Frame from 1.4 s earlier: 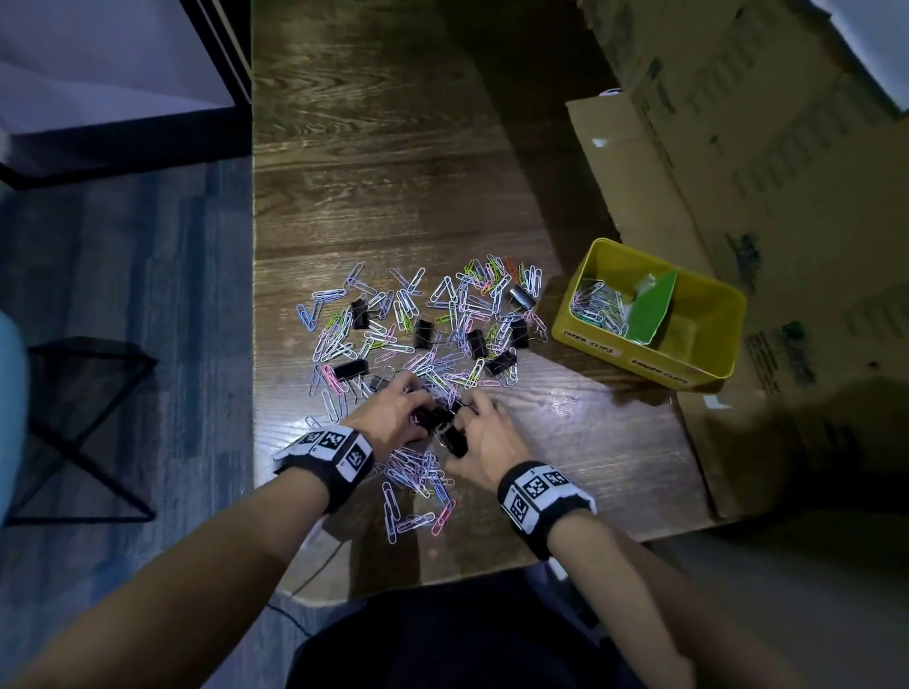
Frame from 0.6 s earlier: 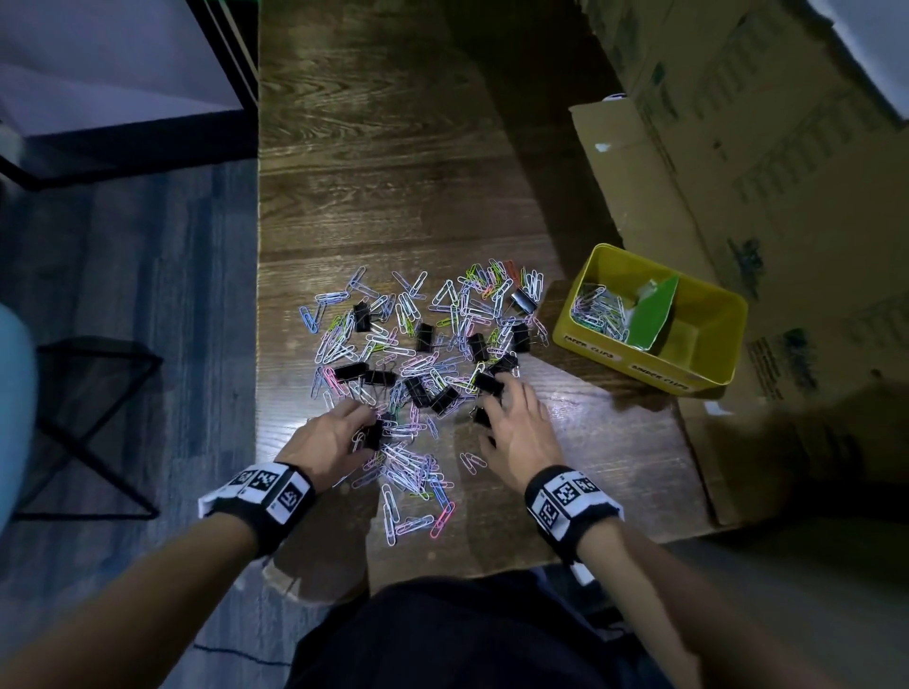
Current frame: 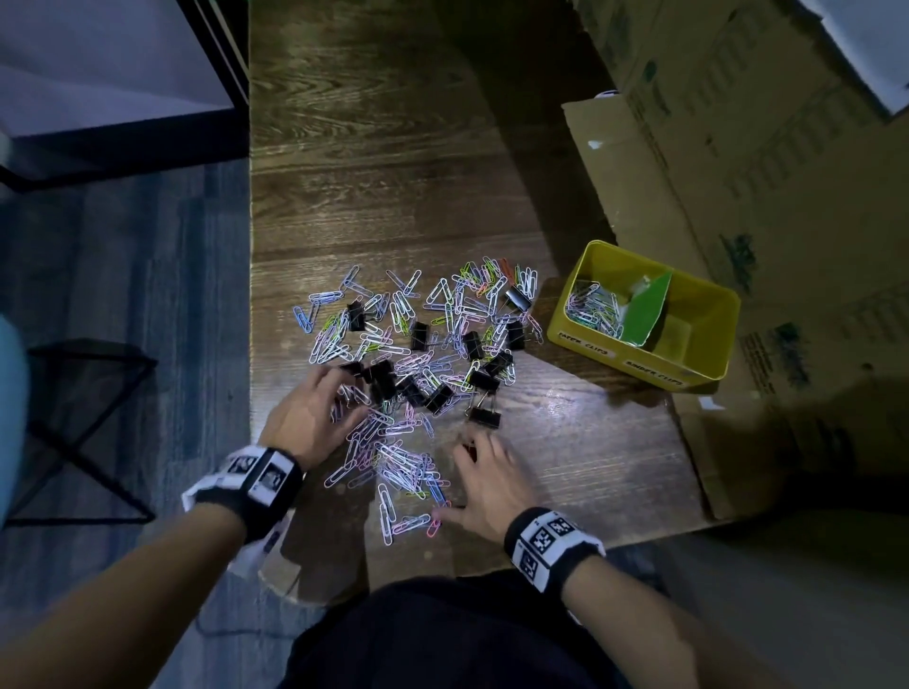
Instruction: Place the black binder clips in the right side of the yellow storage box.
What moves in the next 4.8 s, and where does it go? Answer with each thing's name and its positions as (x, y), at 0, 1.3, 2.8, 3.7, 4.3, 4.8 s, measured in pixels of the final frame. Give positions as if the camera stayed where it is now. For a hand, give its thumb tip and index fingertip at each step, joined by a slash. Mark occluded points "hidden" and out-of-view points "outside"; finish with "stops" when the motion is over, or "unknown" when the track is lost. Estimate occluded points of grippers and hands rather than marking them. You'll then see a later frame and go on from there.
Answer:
bunch of paper clips: (406, 473) (430, 476) (664, 255) hidden hidden hidden
bunch of paper clips: hidden hidden hidden (425, 445) (417, 453) (421, 465)
left hand: (370, 415)/(352, 387) (423, 491)/(433, 464) (631, 279)/(642, 273) (325, 413)/(339, 397) (411, 472)/(398, 419) (396, 471)/(411, 453)
right hand: (434, 511)/(456, 446) (445, 488)/(443, 463) (659, 251)/(682, 232) (496, 375)/(493, 370) (431, 503)/(442, 417) (440, 472)/(434, 443)

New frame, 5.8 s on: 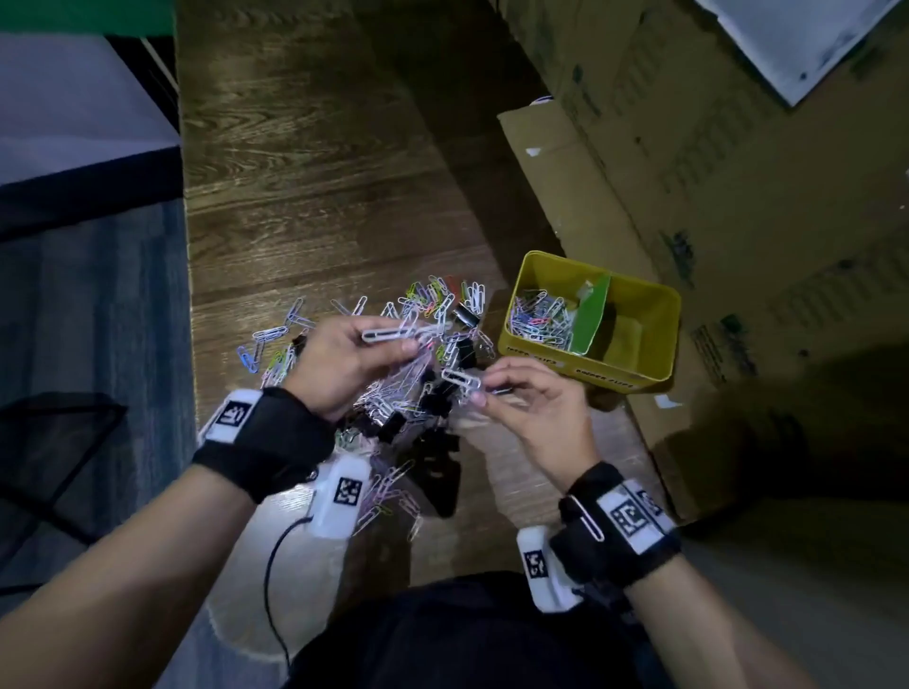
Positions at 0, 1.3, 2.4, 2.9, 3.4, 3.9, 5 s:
bunch of paper clips: hidden (374, 500) (385, 492) (377, 489) (377, 469) (490, 341) (527, 324)
left hand: (417, 353)/(426, 334) (313, 485)/(310, 468) (374, 500)/(388, 472) (368, 500)/(379, 470) (358, 498)/(359, 474) (460, 346)/(468, 319) (367, 439)/(378, 434)
right hand: (474, 403)/(482, 386) (425, 468)/(414, 445) (401, 509)/(402, 483) (423, 499)/(414, 495) (400, 481)/(414, 485) (498, 368)/(504, 368) (518, 314)/(506, 306)

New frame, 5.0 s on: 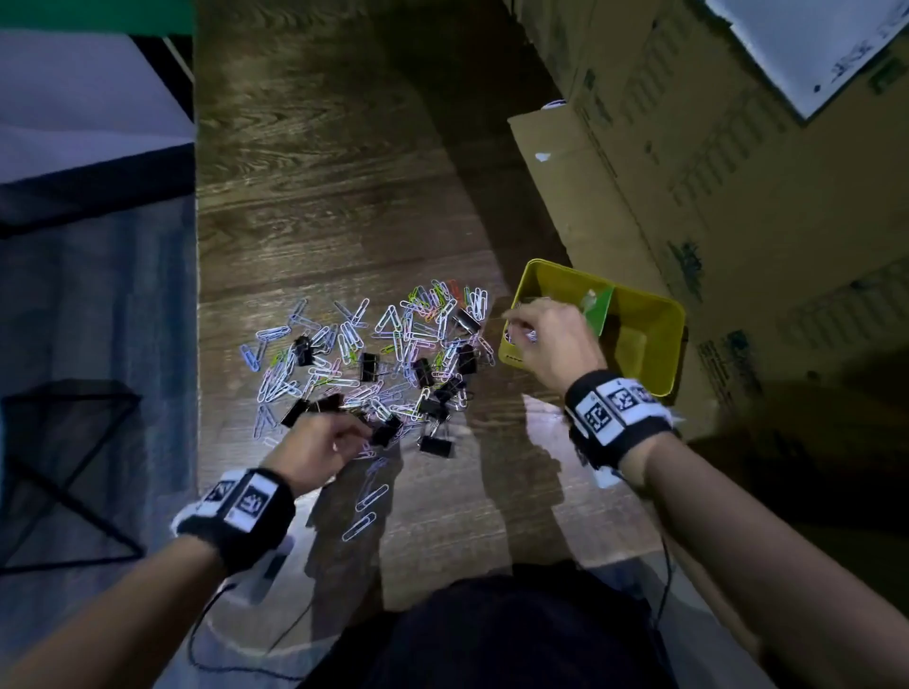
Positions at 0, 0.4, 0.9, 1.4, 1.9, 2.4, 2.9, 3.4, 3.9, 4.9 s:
black binder clip: (295, 412) (295, 412) (295, 412) (295, 412) (295, 412) (295, 412) (295, 412) (304, 406) (334, 409) (323, 422)
black binder clip: (386, 430) (386, 430) (386, 430) (386, 430) (386, 430) (383, 430) (380, 430) (377, 430) (347, 426) (339, 411)
bunch of paper clips: (366, 511) (366, 511) (366, 511) (377, 521) (386, 517) (485, 352) (554, 312) hidden hidden hidden
left hand: (360, 443)/(371, 438) (367, 510)/(361, 489) (337, 511)/(338, 506) (353, 548)/(356, 552) (364, 535)/(371, 515) (474, 369)/(472, 355) (555, 330)/(559, 317) (295, 412)/(308, 372) (318, 424)/(321, 391) (314, 410)/(318, 402)
right hand: (514, 324)/(503, 315) (392, 476)/(363, 462) (404, 480)/(384, 463) (384, 508)/(378, 495) (395, 509)/(392, 506) (507, 385)/(505, 371) (568, 294)/(564, 281) (375, 415)/(362, 387) (359, 435)/(343, 407) (366, 411)/(348, 397)

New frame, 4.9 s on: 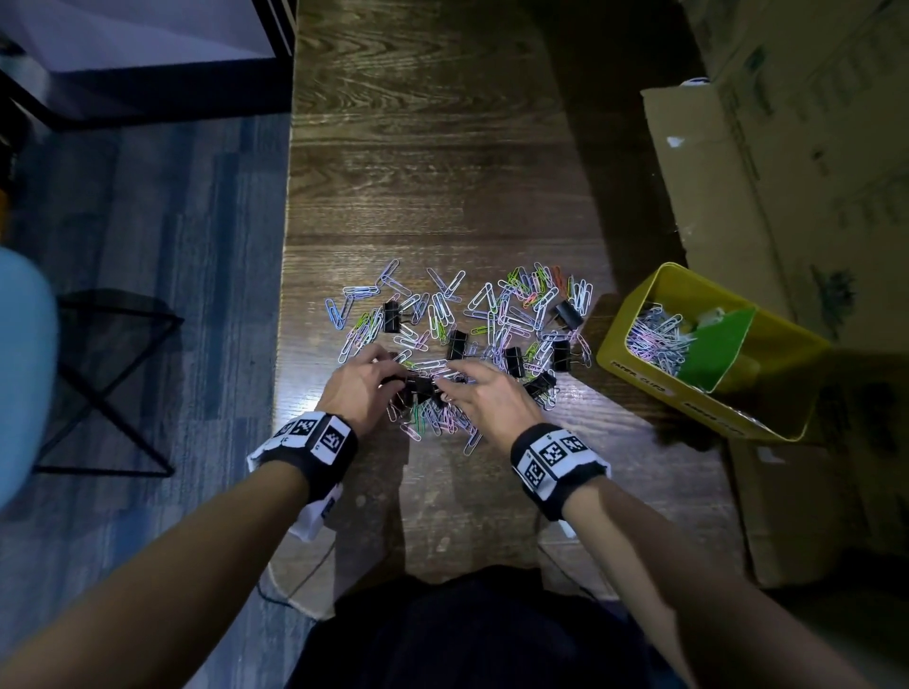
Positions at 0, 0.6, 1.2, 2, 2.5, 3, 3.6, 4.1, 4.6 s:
black binder clip: (402, 395) (413, 283) (430, 253) stops
black binder clip: (428, 389) (483, 279) (478, 223) stops
black binder clip: hidden (503, 327) (466, 244) stops
black binder clip: hidden (391, 312) (444, 289) (502, 264) stops
bunch of paper clips: (438, 418) (438, 418) (438, 418) (441, 415) (440, 422) (437, 427) (491, 356) (691, 302) (649, 311)
left hand: (400, 384)/(404, 375) (403, 293)/(402, 286) (428, 226)/(435, 217) (438, 441)/(427, 395) (429, 447)/(428, 409) (414, 437)/(420, 430) (472, 368)/(475, 353) (670, 317)/(680, 301) (637, 323)/(675, 308)
right hand: (459, 395)/(439, 376) (501, 296)/(497, 286) (483, 224)/(487, 210) (459, 429)/(450, 383) (484, 431)/(454, 409) (486, 429)/(469, 412) (555, 366)/(564, 343) (769, 295)/(808, 275) (677, 314)/(684, 297)

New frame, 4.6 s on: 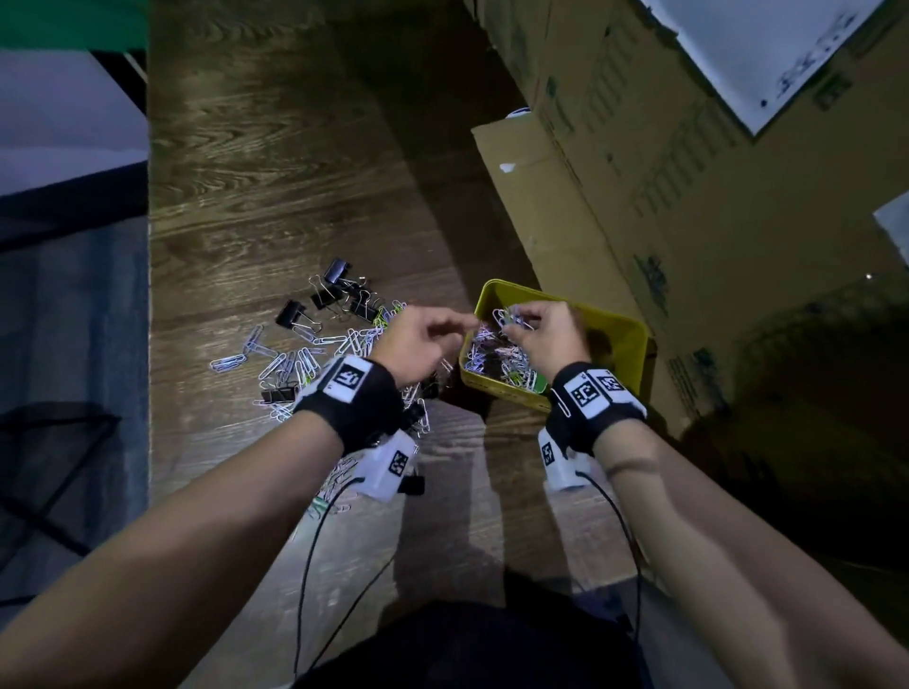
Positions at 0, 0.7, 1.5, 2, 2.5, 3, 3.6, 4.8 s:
black binder clip: (278, 393) (278, 393) (296, 417) (293, 400) stops
bunch of paper clips: hidden (321, 479) (309, 491) (321, 486) (325, 485) (303, 394) (521, 317) hidden
left hand: (457, 342)/(481, 322) (297, 441)/(319, 399) (285, 475)/(288, 430) (320, 513)/(315, 469) (312, 494)/(310, 482) (291, 408)/(297, 397) (514, 351)/(508, 344) (268, 504)/(279, 468)
right hand: (504, 325)/(512, 307) (346, 503)/(330, 485) (338, 514)/(318, 461) (357, 492)/(333, 461) (350, 475)/(348, 470) (376, 415)/(379, 401) (523, 304)/(529, 298) (362, 505)/(344, 480)

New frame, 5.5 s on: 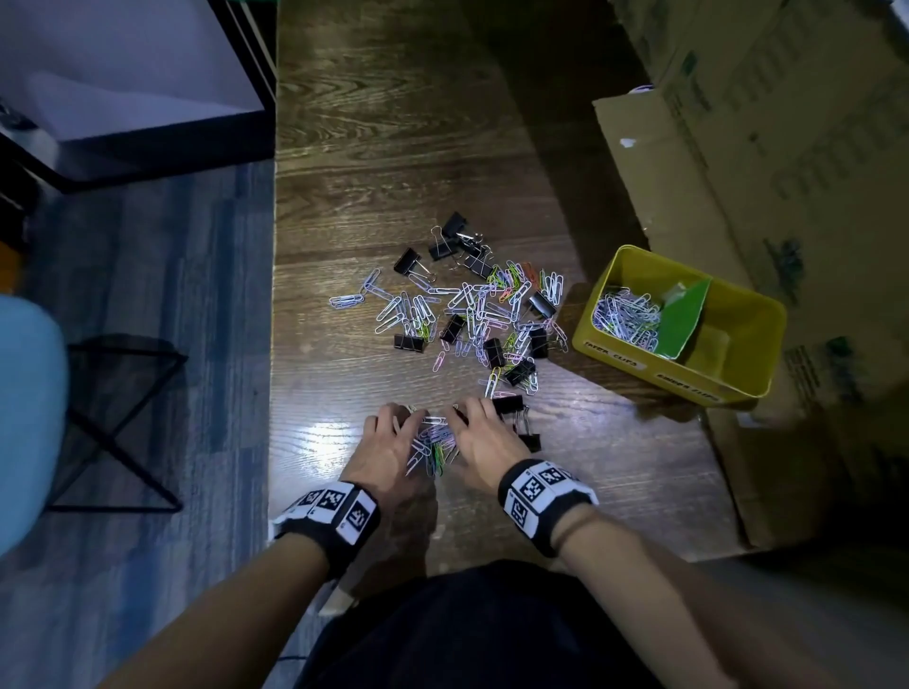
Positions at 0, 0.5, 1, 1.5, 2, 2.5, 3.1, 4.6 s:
bunch of paper clips: (433, 443) (439, 450) (446, 444) (454, 431) (461, 418) (656, 268) (651, 290) hidden
bunch of paper clips: hidden hidden hidden hidden hidden (475, 445) (475, 445) (452, 447)
left hand: (426, 480)/(422, 410) (433, 450)/(442, 432) (429, 459)/(434, 429) (442, 446)/(450, 422) (437, 443)/(433, 432) (618, 303)/(613, 290) (588, 294)/(597, 284) (426, 491)/(434, 464)
right hand: (468, 459)/(447, 403) (462, 447)/(456, 435) (462, 440)/(459, 435) (464, 442)/(461, 432) (482, 420)/(484, 408) (656, 296)/(668, 277) (630, 290)/(628, 287) (470, 458)/(472, 443)

